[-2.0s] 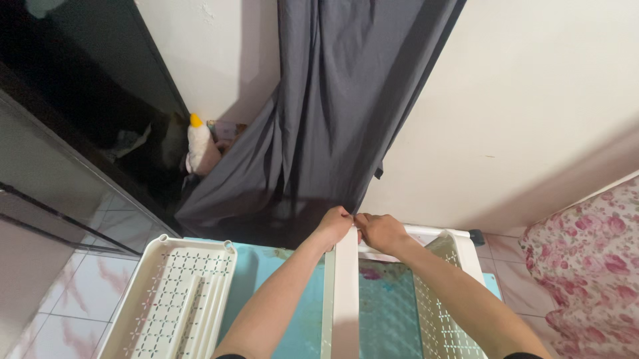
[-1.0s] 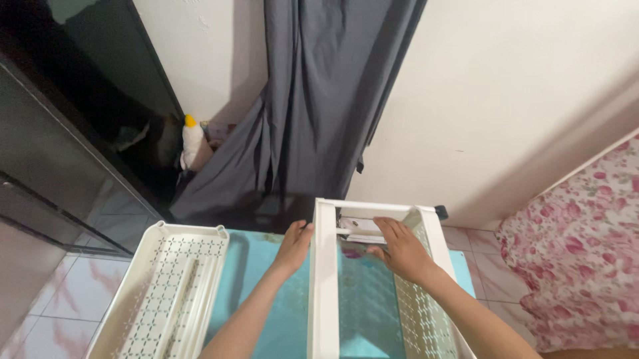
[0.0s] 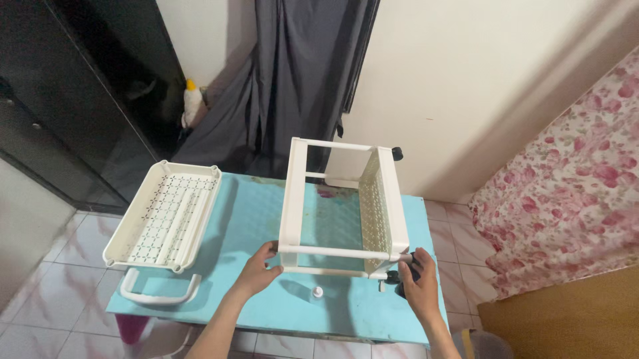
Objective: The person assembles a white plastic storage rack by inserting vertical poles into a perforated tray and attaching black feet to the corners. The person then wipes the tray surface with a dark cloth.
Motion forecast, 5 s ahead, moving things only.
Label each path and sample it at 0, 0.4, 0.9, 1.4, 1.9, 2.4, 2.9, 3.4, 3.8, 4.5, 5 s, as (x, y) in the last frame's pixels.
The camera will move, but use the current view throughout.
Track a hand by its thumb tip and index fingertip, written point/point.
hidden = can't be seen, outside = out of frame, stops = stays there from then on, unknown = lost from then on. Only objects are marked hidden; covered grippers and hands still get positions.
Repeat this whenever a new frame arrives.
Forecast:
white perforated tray: (293, 204) (293, 201) (292, 202) (286, 191) (284, 188) (283, 201) (282, 202) (282, 196) (277, 193) (270, 190) (268, 191)
white rack base with black wheels: (382, 209) (383, 206) (382, 206) (388, 193) (392, 200) (391, 211) (389, 210) (393, 201) (386, 199) (377, 202) (377, 202)
white plastic pole: (327, 177) (327, 177) (325, 175) (327, 202) (329, 237) (326, 258) stops
left hand: (281, 267)/(277, 243) (286, 267)/(282, 252) (282, 256)/(283, 250) (280, 207)/(279, 204) (278, 169)/(283, 165) (278, 160)/(281, 160) (273, 157)/(279, 158) (283, 189)/(282, 188) (282, 192)/(285, 198) stops
right hand: (402, 264)/(419, 250) (380, 272)/(402, 260) (378, 262)/(396, 254) (394, 213)/(410, 204) (401, 183)/(418, 186) (396, 176)/(415, 181) (390, 172)/(410, 179) (301, 230)/(305, 198) (291, 215)/(297, 201) (293, 209)/(298, 205) (295, 208)/(300, 204)

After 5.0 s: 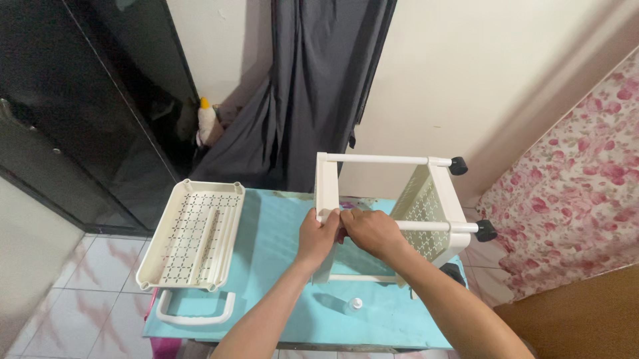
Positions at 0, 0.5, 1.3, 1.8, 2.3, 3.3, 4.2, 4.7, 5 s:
white perforated tray: (326, 209) (322, 207) (314, 218) (323, 211) (324, 210) (319, 210) (317, 214) (319, 217) (311, 216)
white rack base with black wheels: (429, 216) (427, 215) (417, 219) (420, 216) (425, 212) (423, 210) (419, 219) stops
left hand: (337, 211)/(335, 215) (335, 209)/(328, 213) (309, 184)/(299, 177) (326, 150)/(321, 147) (331, 151)/(323, 152) (333, 248)/(331, 225) (329, 247)/(326, 224) (315, 285)/(306, 264) (310, 287)/(306, 273)
right hand: (348, 225)/(352, 221) (340, 228)/(351, 218) (347, 210)/(353, 186) (338, 176)/(337, 149) (339, 167)/(342, 156) (343, 227)/(341, 213) (340, 230)/(342, 219) (417, 280)/(437, 282) (402, 278)/(430, 262)

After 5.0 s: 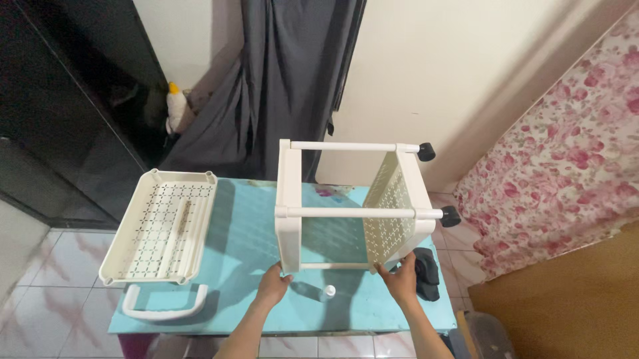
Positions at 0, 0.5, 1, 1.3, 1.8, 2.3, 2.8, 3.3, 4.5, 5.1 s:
white perforated tray: (289, 207) (301, 189) (302, 194) (296, 205) (294, 210) stops
white rack base with black wheels: (397, 207) (401, 194) (389, 201) (382, 208) (379, 213) (381, 214) (381, 213) (381, 214) (380, 210) (388, 216)
white plastic pole: (335, 266) (344, 261) (338, 247) (337, 254) (336, 258) (350, 260) (350, 259) (349, 259) (343, 259) (343, 259)
left hand: (289, 277)/(285, 263) (296, 240)/(293, 232) (295, 206)/(296, 200) (291, 213)/(291, 208) (289, 218)/(288, 214) (289, 248)/(288, 246) (293, 244)/(295, 242) (292, 244)/(294, 241) (281, 284)/(279, 265) (289, 287)/(291, 274)
right hand: (378, 264)/(404, 248) (396, 225)/(415, 216) (393, 197)/(404, 200) (387, 204)/(401, 204) (382, 208)/(402, 206) (296, 267)/(301, 255) (296, 262)/(306, 253) (294, 262)/(303, 261) (297, 285)/(301, 277) (299, 286)/(302, 279)

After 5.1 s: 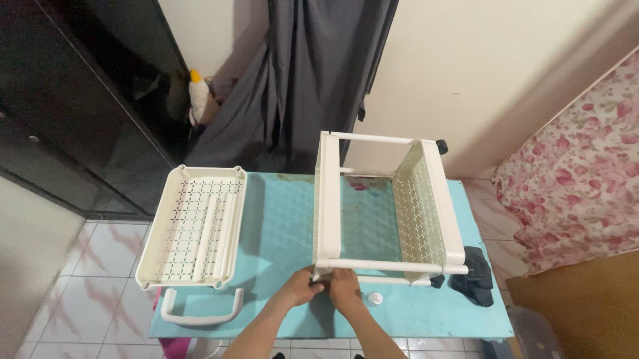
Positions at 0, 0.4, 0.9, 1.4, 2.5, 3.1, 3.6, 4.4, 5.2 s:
white perforated tray: (326, 204) (327, 208) (328, 206) (327, 200) (281, 205) (256, 205) (230, 213) (187, 222) (188, 224)
left hand: (320, 287)/(322, 272) (319, 275)/(320, 271) (318, 277)/(312, 254) (332, 254)/(328, 254) (293, 259)/(294, 258) (233, 252)/(215, 236) (170, 271)/(175, 264) (132, 273)/(139, 266) (138, 274)/(144, 269)
right hand: (329, 283)/(332, 275) (324, 283)/(328, 271) (322, 286)/(332, 266) (342, 271)/(348, 254) (314, 252)/(325, 232) (302, 245)/(306, 228) (281, 261)/(281, 238) (228, 271)/(228, 252) (231, 268)/(232, 253)

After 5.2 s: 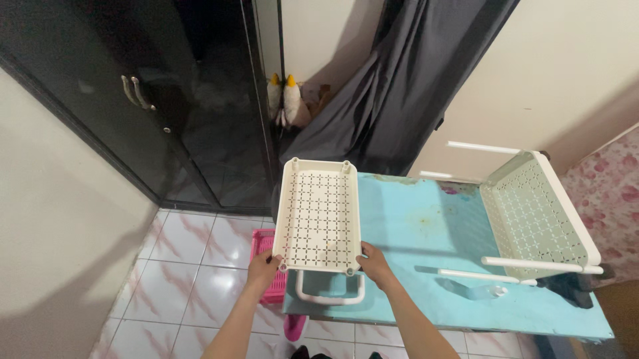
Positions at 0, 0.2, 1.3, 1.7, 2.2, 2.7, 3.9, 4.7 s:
left hand: (279, 256)/(280, 252) (278, 255)/(279, 253) (286, 250)/(290, 244) (289, 253)/(291, 244) (287, 250)/(288, 243) (286, 250)/(286, 240) (298, 249)/(284, 230) (478, 287)/(472, 256)
right hand: (357, 258)/(353, 245) (356, 256)/(352, 245) (362, 256)/(357, 250) (365, 258)/(360, 249) (366, 250)/(367, 251) (366, 251)/(366, 252) (370, 255)/(380, 242) (531, 293)/(550, 270)

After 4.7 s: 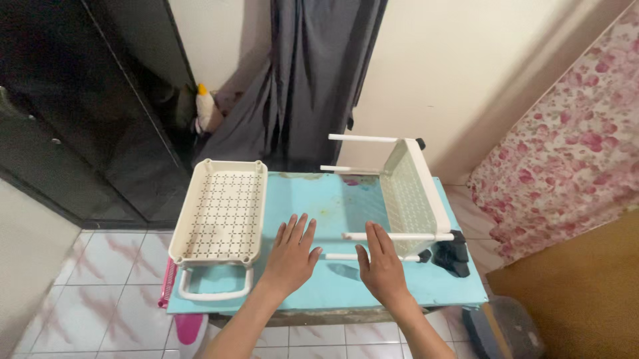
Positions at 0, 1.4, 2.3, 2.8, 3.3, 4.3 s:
white plastic pole: (390, 236) (379, 240) (380, 242) (379, 239) (374, 238) (403, 237)
left hand: (318, 250)/(312, 222) (431, 249)/(425, 240) (437, 244)/(423, 243) (438, 245)/(431, 245) (437, 248)/(420, 247) (416, 192)/(416, 189)
right hand: (359, 248)/(369, 224) (426, 204)/(430, 186) (421, 207)/(422, 186) (422, 206)/(424, 185) (424, 207)/(424, 185) (450, 210)/(450, 197)

